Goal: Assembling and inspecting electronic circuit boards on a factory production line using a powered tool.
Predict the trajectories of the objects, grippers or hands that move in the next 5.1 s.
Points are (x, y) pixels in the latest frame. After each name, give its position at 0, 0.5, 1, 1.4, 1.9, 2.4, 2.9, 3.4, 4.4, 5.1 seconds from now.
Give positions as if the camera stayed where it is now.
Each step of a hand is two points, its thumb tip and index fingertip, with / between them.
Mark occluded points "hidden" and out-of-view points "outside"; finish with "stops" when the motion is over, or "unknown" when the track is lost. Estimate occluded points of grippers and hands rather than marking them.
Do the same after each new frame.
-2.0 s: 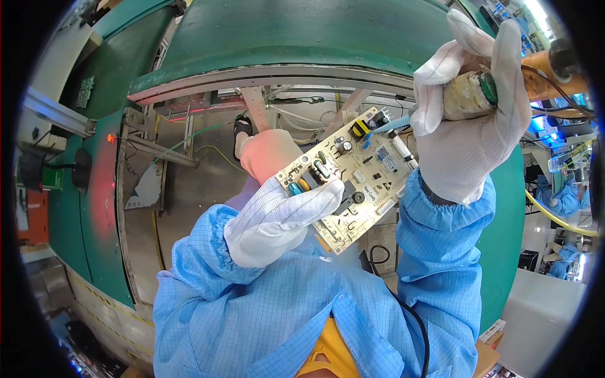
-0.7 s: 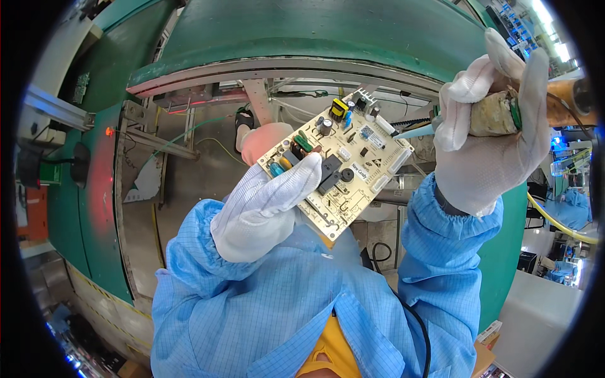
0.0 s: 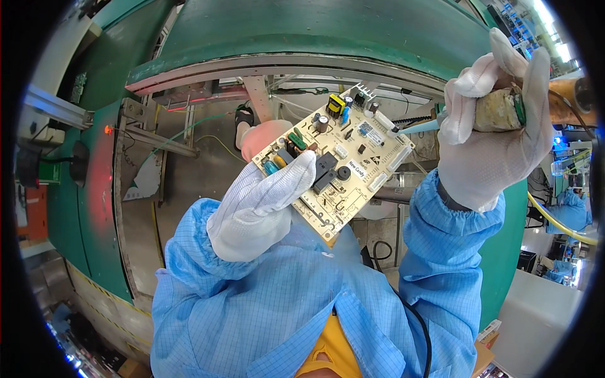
cream and green circuit board: (333, 163) (206, 69) (97, 58) (79, 88) stops
cream and green circuit board: hidden hidden (496, 66) (496, 66) (495, 65) (494, 64) (466, 35) (351, 2) (152, 96) (76, 196)
glue dispenser with blue nozzle: (499, 110) (520, 121) (505, 167) (505, 167) (505, 167) (505, 167) (505, 167) (505, 167) (507, 140) (496, 87)
left hand: (303, 183)/(308, 158) (214, 95)/(226, 72) (105, 72)/(91, 64) (117, 60)/(95, 62) (155, 27)/(135, 13) (184, 37)/(169, 22) (185, 36)/(172, 23) (345, 33)/outside (128, 112)/(148, 80) (78, 204)/(80, 187)
right hand: (518, 87)/(510, 29) (578, 144)/(514, 29) (478, 52)/(472, 57) (482, 74)/(495, 68) (493, 78)/(497, 82) (486, 69)/(508, 78) (465, 46)/(481, 62) outside/(396, 12) (557, 130)/(522, 59) (504, 69)/(511, 29)

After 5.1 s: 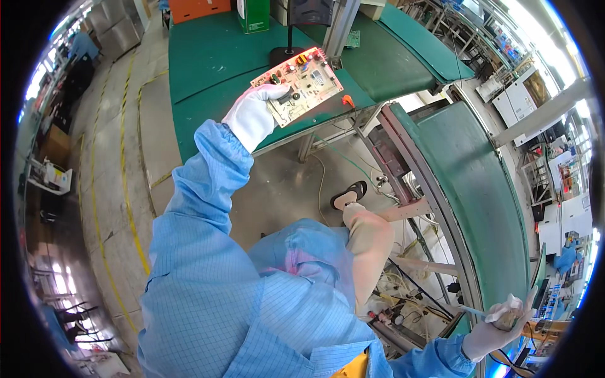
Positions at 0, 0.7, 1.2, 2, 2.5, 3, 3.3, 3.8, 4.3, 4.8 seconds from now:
cream and green circuit board: (298, 86) (297, 64) (301, 62) (363, 113) (443, 238) (448, 278) (445, 278) (443, 296) stops
glue dispenser with blue nozzle: (506, 319) (503, 320) (499, 324) (498, 322) (505, 304) (509, 305) (514, 295) (509, 304) stops
left hand: (285, 86)/(298, 84) (273, 58)/(279, 55) (269, 51)/(278, 52) (350, 103)/(364, 102) (441, 239)/(449, 232) (447, 279)/(456, 270) (444, 284)/(451, 274) (439, 303)/(446, 286) (440, 304)/(447, 288) (432, 287)/(441, 282)
right hand: (517, 312)/(534, 300) (512, 307)/(533, 296) (511, 314)/(529, 301) (501, 312)/(530, 310) (514, 292)/(536, 278) (527, 298)/(535, 273) (537, 295)/(536, 261) (534, 302)/(531, 269) (538, 294)/(530, 265) (530, 309)/(530, 279)

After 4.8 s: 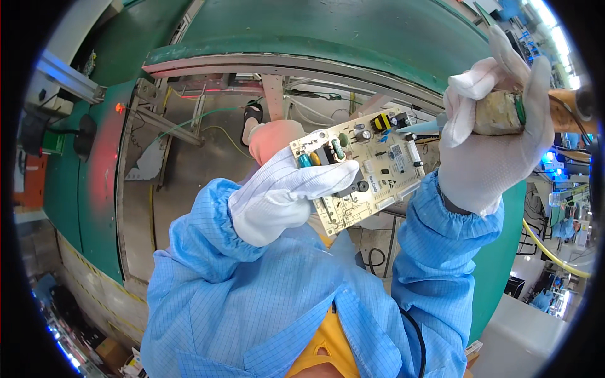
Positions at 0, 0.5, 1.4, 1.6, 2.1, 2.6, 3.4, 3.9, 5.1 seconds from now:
cream and green circuit board: (357, 170) (362, 179) (351, 173) (353, 173) (343, 159) (341, 162) (166, 26) (119, 46) (106, 54)
cream and green circuit board: (560, 150) (560, 150) (560, 150) (560, 150) (560, 150) (560, 150) (560, 150) (560, 150) (442, 14)
glue dispenser with blue nozzle: (499, 113) (501, 118) (501, 123) (508, 126) (505, 137) (505, 143) (525, 223) stops
left hand: (334, 173)/(351, 146) (341, 178)/(358, 158) (319, 191)/(329, 152) (317, 187)/(328, 147) (314, 168)/(325, 140) (309, 181)/(326, 154) (164, 31)/(168, 19) (126, 55)/(109, 50) (385, 43)/(387, 3)
right hand: (548, 102)/(491, 36) (539, 86)/(483, 33) (498, 99)/(522, 59) (527, 101)/(504, 43) (550, 125)/(501, 52) (567, 159)/(523, 57) (514, 88)/(487, 80) (488, 85)/(491, 87) (433, 55)/(441, 55)

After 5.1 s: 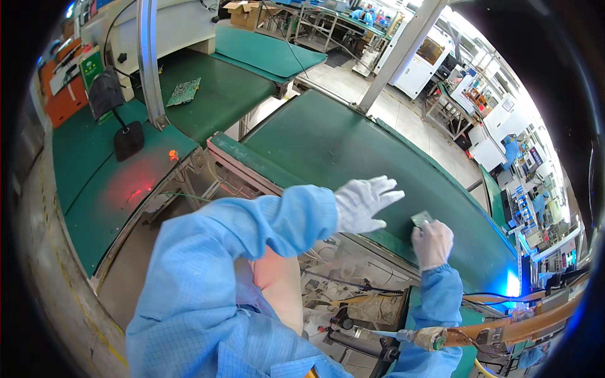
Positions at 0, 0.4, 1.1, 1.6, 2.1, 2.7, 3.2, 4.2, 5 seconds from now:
cream and green circuit board: (423, 222) (406, 228) (381, 185) (315, 186) (178, 192) (110, 172) (104, 156) (292, 257) (331, 282)
glue dispenser with blue nozzle: (431, 338) (431, 338) (431, 338) (433, 332) (432, 314) (431, 301) (430, 302) (408, 308) (407, 290)
left hand: (384, 219)/(398, 188) (394, 259)/(406, 221) (378, 168)/(378, 167) (309, 186)/(326, 169) (195, 198)/(208, 166) (124, 171)/(136, 163) (108, 153)/(115, 140) (297, 251)/(314, 241) (331, 289)/(345, 267)
right hand: (419, 230)/(425, 230) (452, 224)/(437, 224) (496, 327)/(495, 299) (482, 307)/(487, 269) (483, 282)/(484, 247) (478, 269)/(475, 238) (463, 269)/(479, 241) (455, 266)/(454, 224) (454, 261)/(450, 216)

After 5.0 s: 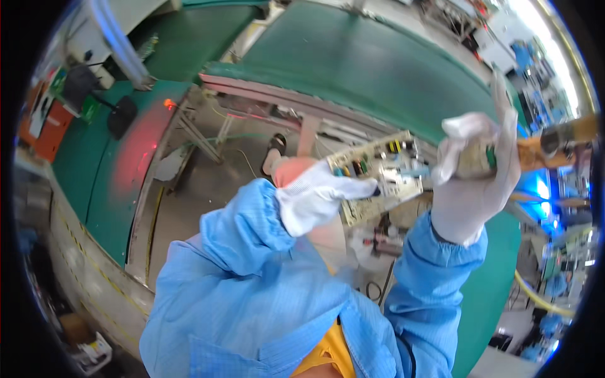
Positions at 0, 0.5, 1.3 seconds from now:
cream and green circuit board: (375, 177) (383, 205) (379, 205)
glue dispenser with blue nozzle: (475, 159) (482, 168) (488, 169)
left hand: (376, 187)/(384, 162) (362, 227)/(383, 201) (370, 218)/(379, 195)
right hand: (509, 134)/(490, 86) (499, 146)/(503, 99) (514, 143)/(490, 103)

